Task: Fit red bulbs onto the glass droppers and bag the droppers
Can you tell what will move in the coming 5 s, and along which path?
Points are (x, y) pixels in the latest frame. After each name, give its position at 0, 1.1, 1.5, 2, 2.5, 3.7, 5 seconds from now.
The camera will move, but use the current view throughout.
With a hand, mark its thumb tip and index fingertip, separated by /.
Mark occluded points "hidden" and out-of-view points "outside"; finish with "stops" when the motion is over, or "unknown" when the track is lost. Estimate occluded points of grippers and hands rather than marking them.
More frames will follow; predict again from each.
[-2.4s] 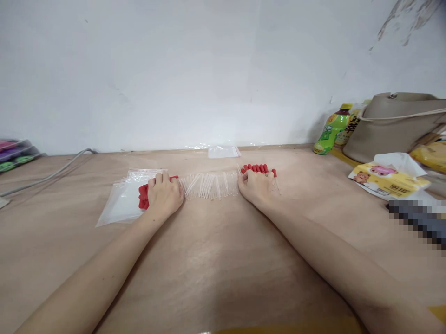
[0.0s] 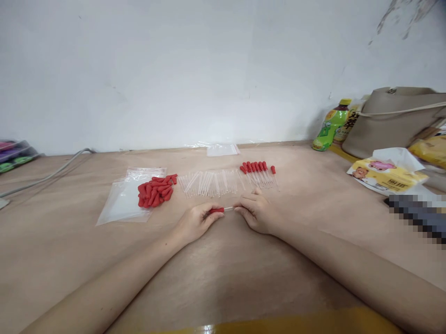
red rubber bulb: (217, 211) (217, 210) (259, 159) stops
glass dropper tube: (231, 209) (230, 210) (266, 167) (263, 170) hidden hidden hidden
glass dropper tube: hidden hidden hidden hidden hidden (239, 188) (226, 207)
left hand: (222, 214)/(223, 211) (222, 214)/(224, 203) (221, 213)/(223, 202) (220, 213)/(222, 211) (220, 212)/(222, 210) (177, 172)/(172, 173) (217, 210)/(219, 210)
right hand: (237, 207)/(234, 210) (236, 211)/(239, 216) (264, 170)/(267, 176) (257, 170)/(263, 177) (242, 178)/(243, 181) (249, 197)/(241, 192) (236, 208)/(229, 208)

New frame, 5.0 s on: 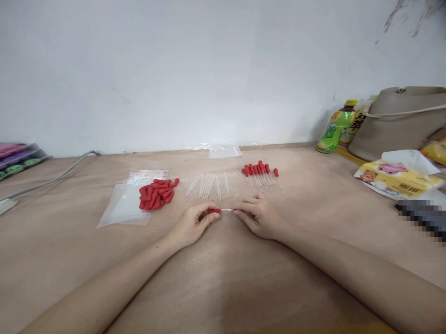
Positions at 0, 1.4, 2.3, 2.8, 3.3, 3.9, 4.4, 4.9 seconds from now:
red rubber bulb: (215, 212) (216, 218) (216, 222) (226, 197) (266, 168) hidden hidden hidden
glass dropper tube: (228, 211) (231, 216) (232, 219) (239, 204) hidden hidden hidden hidden
glass dropper tube: hidden hidden hidden hidden hidden hidden (240, 172) (242, 193)
left hand: (218, 214)/(220, 214) (221, 222)/(223, 218) (222, 225)/(225, 223) (217, 217)/(219, 202) (218, 218)/(221, 219) (218, 219)/(221, 219) (217, 216)/(216, 219) (180, 182)/(176, 181)
right hand: (238, 212)/(230, 212) (239, 215)/(238, 219) (237, 217)/(241, 225) (247, 205)/(248, 211) (262, 173)/(266, 180) (240, 181)/(242, 183) (245, 178)/(246, 182) (250, 202)/(245, 192)

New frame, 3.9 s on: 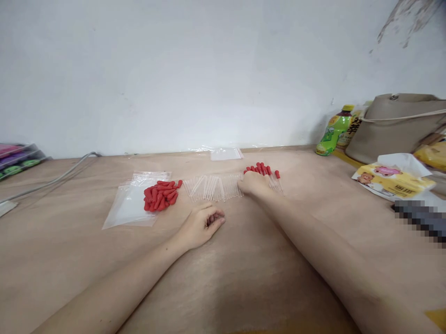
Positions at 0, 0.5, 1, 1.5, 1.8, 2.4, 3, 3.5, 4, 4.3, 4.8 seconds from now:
red rubber bulb: (179, 185) (179, 185) (180, 182) (201, 184) (218, 210) (220, 210) (222, 216) (222, 219) (221, 217) (235, 192) hidden
glass dropper tube: hidden (243, 173) (246, 194) (242, 199) (239, 205) (235, 211) (235, 215) (236, 218) (235, 217) (246, 196) hidden
left hand: (223, 219)/(226, 220) (222, 216)/(221, 220) (183, 183)/(179, 182) (205, 187)/(203, 183) (223, 212)/(220, 211) (223, 213)/(225, 208) (225, 218)/(228, 220) (227, 224)/(230, 222) (227, 221)/(229, 219) (223, 221)/(223, 211) (223, 220)/(223, 215)
right hand: (243, 182)/(244, 184) (248, 180)/(249, 183) (254, 203)/(249, 193) (253, 203)/(249, 204) (249, 209)/(247, 210) (244, 216)/(240, 215) (243, 215)/(240, 219) (242, 216)/(243, 222) (240, 216)/(245, 223) (251, 197)/(250, 202) (258, 175)/(261, 181)

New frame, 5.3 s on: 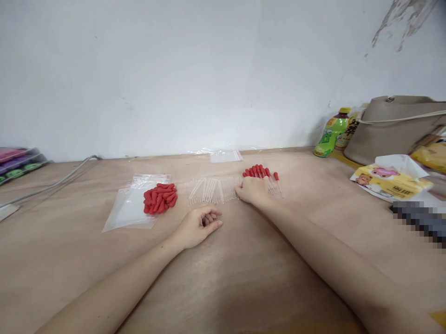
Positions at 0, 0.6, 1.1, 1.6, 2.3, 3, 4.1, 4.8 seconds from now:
red rubber bulb: hidden hidden (156, 184) (216, 213) (223, 215) (221, 217) (221, 220) (221, 223)
glass dropper tube: hidden (248, 193) (243, 195) (241, 198) (236, 214) (235, 215) (236, 219) (232, 222)
left hand: (221, 222)/(222, 217) (172, 183)/(172, 184) (164, 182)/(161, 183) (220, 216)/(223, 211) (226, 219)/(229, 217) (226, 220)/(228, 219) (226, 223)/(229, 222) (227, 225)/(230, 224)
right hand: (239, 186)/(243, 191) (252, 199)/(257, 203) (254, 202)/(249, 198) (252, 204)/(248, 204) (245, 215)/(238, 215) (246, 214)/(241, 216) (243, 217)/(241, 220) (236, 218)/(241, 228)

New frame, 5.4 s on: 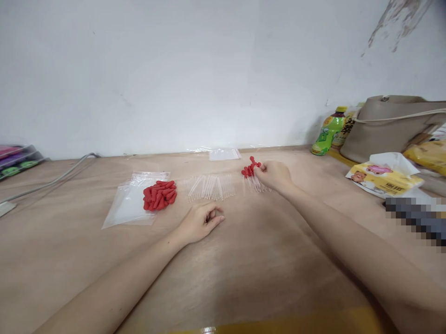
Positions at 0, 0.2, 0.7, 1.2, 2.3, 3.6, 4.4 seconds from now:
glass dropper tube: hidden hidden hidden (237, 178) (238, 198) (231, 211) (234, 211)
right hand: (258, 170)/(261, 179) (253, 172)/(256, 180) (245, 181)/(249, 187) (242, 183)/(246, 186) (246, 204)/(240, 200) (239, 212)/(232, 211) (244, 211)/(240, 213)

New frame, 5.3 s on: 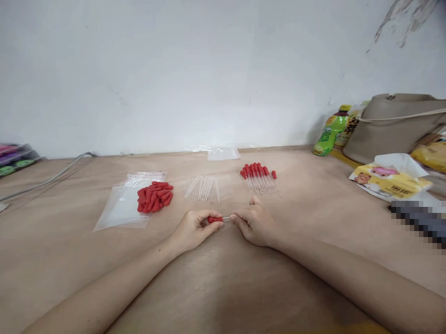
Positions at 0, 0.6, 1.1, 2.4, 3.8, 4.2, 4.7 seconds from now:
red rubber bulb: (215, 220) (234, 188) (238, 172) stops
glass dropper tube: (229, 218) (244, 197) hidden hidden (243, 184) stops
red rubber bulb: hidden hidden hidden hidden (188, 188) (204, 208) (210, 205)
glass dropper tube: hidden hidden hidden hidden (238, 196) (224, 203) (222, 205)
left hand: (222, 224)/(223, 220) (219, 220)/(219, 205) (219, 222)/(220, 213) (219, 220)/(220, 217) (191, 191)/(191, 181) (210, 210)/(207, 209) (212, 210)/(211, 205)
right hand: (233, 216)/(237, 225) (246, 199)/(254, 209) (243, 178)/(247, 184) (242, 182)/(243, 186) (247, 202)/(243, 202) (232, 207)/(231, 207) (232, 210)/(230, 210)

